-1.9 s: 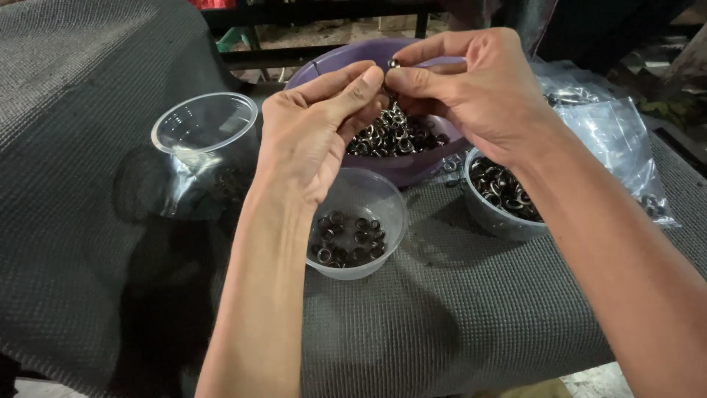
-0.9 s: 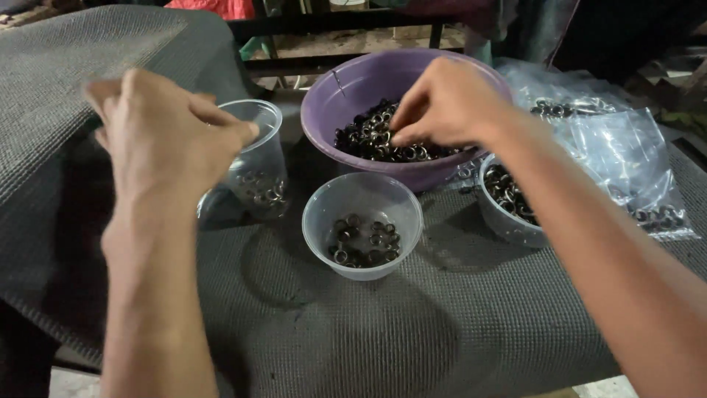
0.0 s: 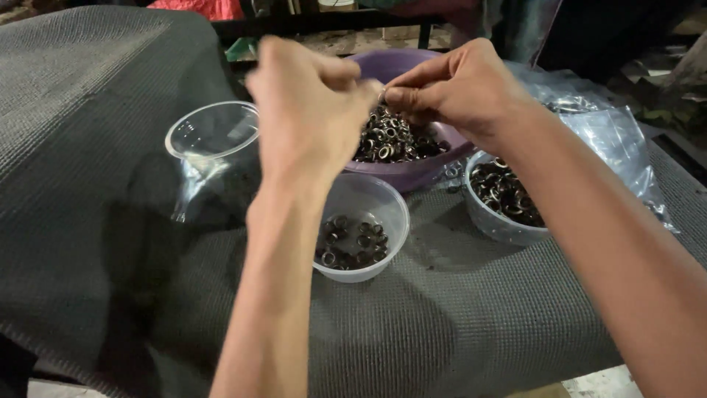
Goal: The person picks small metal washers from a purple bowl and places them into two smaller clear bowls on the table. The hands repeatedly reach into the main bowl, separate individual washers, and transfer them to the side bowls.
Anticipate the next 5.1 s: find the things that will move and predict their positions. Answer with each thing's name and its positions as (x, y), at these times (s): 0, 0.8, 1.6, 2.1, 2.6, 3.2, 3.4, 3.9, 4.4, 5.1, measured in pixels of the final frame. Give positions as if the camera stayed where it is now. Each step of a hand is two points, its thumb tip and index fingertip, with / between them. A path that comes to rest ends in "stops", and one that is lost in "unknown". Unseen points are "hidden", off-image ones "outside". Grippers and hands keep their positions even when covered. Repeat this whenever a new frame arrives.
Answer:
small dark metal washer: (382, 96) (396, 82) (392, 91) (395, 86) hidden hidden hidden hidden hidden hidden
left hand: (382, 88)/(360, 66) (373, 105)/(372, 91) (390, 93)/(386, 93) (390, 93)/(384, 92) (255, 100)/(245, 93) (245, 124)/(223, 122) (260, 88)/(249, 85) (382, 91)/(387, 84) (372, 96)/(371, 90) (356, 155)/(355, 112)
right hand: (382, 97)/(385, 94) (402, 92)/(394, 79) (398, 88)/(390, 78) (388, 103)/(379, 108) (395, 110)/(389, 106) (369, 149)/(362, 151) (372, 144)/(367, 140) (388, 96)/(381, 86) (399, 104)/(393, 92) (398, 141)/(389, 140)

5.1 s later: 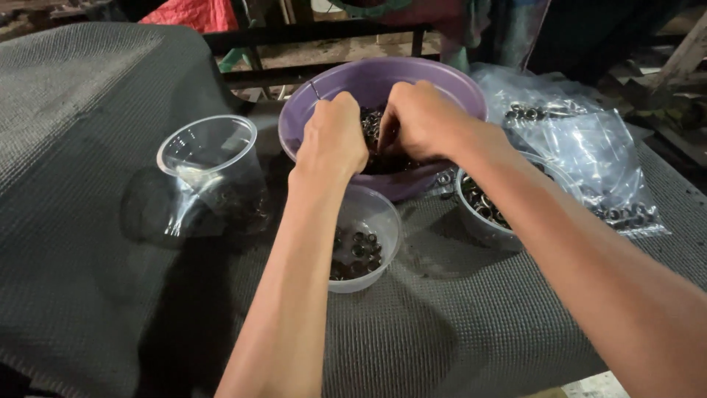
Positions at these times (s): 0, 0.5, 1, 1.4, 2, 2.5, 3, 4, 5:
small dark metal washer: hidden (387, 103) (383, 93) (375, 90) hidden hidden hidden hidden hidden
small dark metal washer: hidden hidden hidden (387, 103) (373, 90) (372, 90) (371, 90) hidden hidden
left hand: (349, 166)/(346, 123) (382, 81)/(389, 94) (385, 100)/(381, 95) (375, 100)/(374, 93) (244, 103)/(223, 96) (388, 90)/(379, 81) (370, 94)/(365, 80) (375, 105)/(360, 71) (277, 89)/(255, 63)
right hand: (390, 151)/(380, 150) (393, 93)/(391, 86) (392, 101)/(384, 89) (393, 97)/(389, 91) (385, 90)/(376, 80) (396, 91)/(382, 74) (389, 88)/(389, 78) (382, 104)/(376, 89) (399, 97)/(389, 91)

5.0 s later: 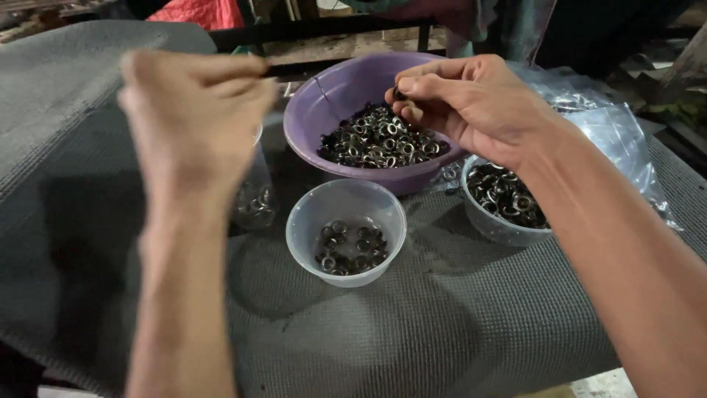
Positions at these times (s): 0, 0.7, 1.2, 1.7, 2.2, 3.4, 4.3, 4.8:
left hand: (282, 83)/(261, 58) (380, 85)/(379, 122) (388, 100)/(384, 101) (407, 94)/(399, 91) (392, 101)/(384, 92) (397, 96)/(384, 82) (383, 87)/(384, 84) (396, 90)/(387, 81)
right hand: (405, 91)/(394, 85) (386, 108)/(375, 91) (384, 116)/(388, 75) (399, 109)/(395, 70) (395, 109)/(395, 77) (393, 114)/(387, 77) (400, 101)/(398, 82) (391, 101)/(382, 82)

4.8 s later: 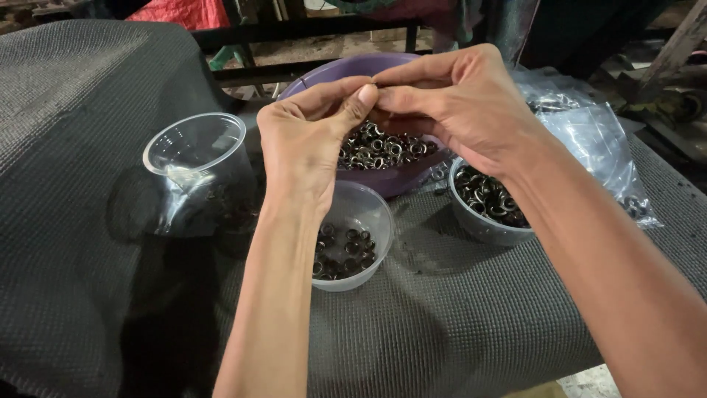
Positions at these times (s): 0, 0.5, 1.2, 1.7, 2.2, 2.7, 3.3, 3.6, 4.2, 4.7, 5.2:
left hand: (379, 90)/(370, 81) (378, 95)/(376, 87) (391, 104)/(375, 80) (363, 236)/(340, 194) (359, 160)/(356, 145) (326, 154)/(321, 107) (374, 162)/(359, 138) (359, 130)/(347, 125) (360, 131)/(349, 124) (381, 126)/(346, 122) (358, 101)/(334, 110)
right hand: (374, 102)/(365, 83) (377, 96)/(373, 88) (387, 95)/(389, 78) (370, 118)/(385, 103) (391, 131)/(389, 107) (400, 122)/(431, 133) (401, 151)/(407, 144) (382, 119)/(404, 127) (383, 109)/(396, 126) (360, 143)/(405, 138) (380, 116)/(384, 126)

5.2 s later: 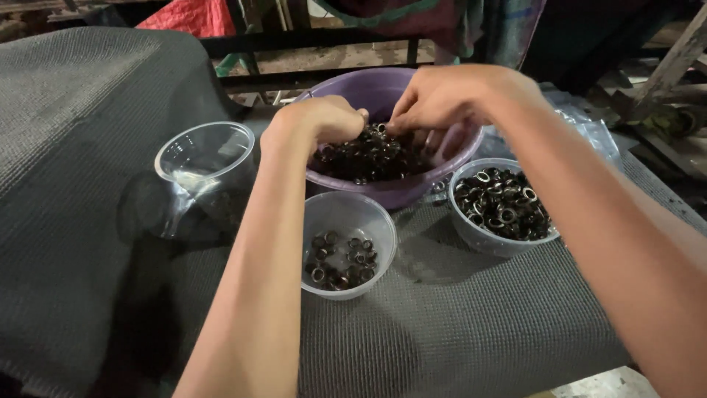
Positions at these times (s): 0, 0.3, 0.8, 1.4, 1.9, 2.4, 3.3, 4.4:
left hand: (364, 114)/(340, 121) (321, 131)/(327, 134) (369, 194)/(373, 180) (353, 93)/(376, 105) (377, 109)/(373, 100) (376, 108)/(373, 101) (397, 118)/(382, 85) (382, 115)/(380, 92)
right hand: (385, 130)/(388, 138) (403, 154)/(392, 149) (394, 174)/(393, 176) (393, 117)/(393, 110) (385, 113)/(385, 101) (390, 108)/(392, 97) (389, 101)/(398, 89) (388, 106)/(388, 117)

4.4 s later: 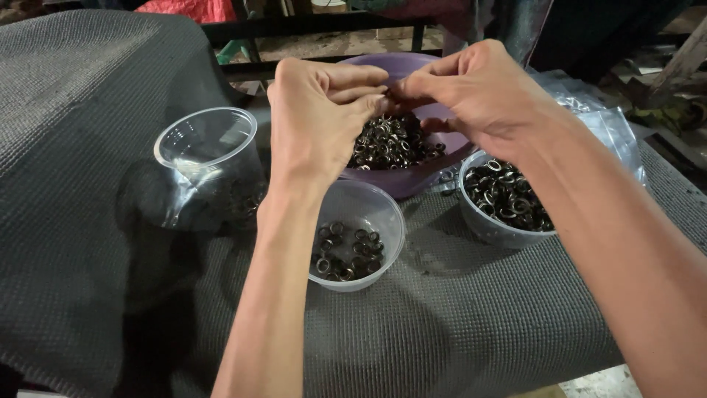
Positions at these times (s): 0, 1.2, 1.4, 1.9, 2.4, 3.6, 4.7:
left hand: (389, 99)/(387, 75) (360, 99)/(359, 102) (387, 105)/(379, 99) (383, 106)/(371, 82) (381, 93)/(381, 86) (371, 85)/(358, 80) (362, 95)/(360, 101)
right hand: (396, 90)/(395, 102) (384, 126)/(374, 116) (382, 113)/(380, 106) (380, 106)/(385, 88) (385, 104)/(383, 85) (368, 169)/(364, 168) (375, 176)/(360, 170)

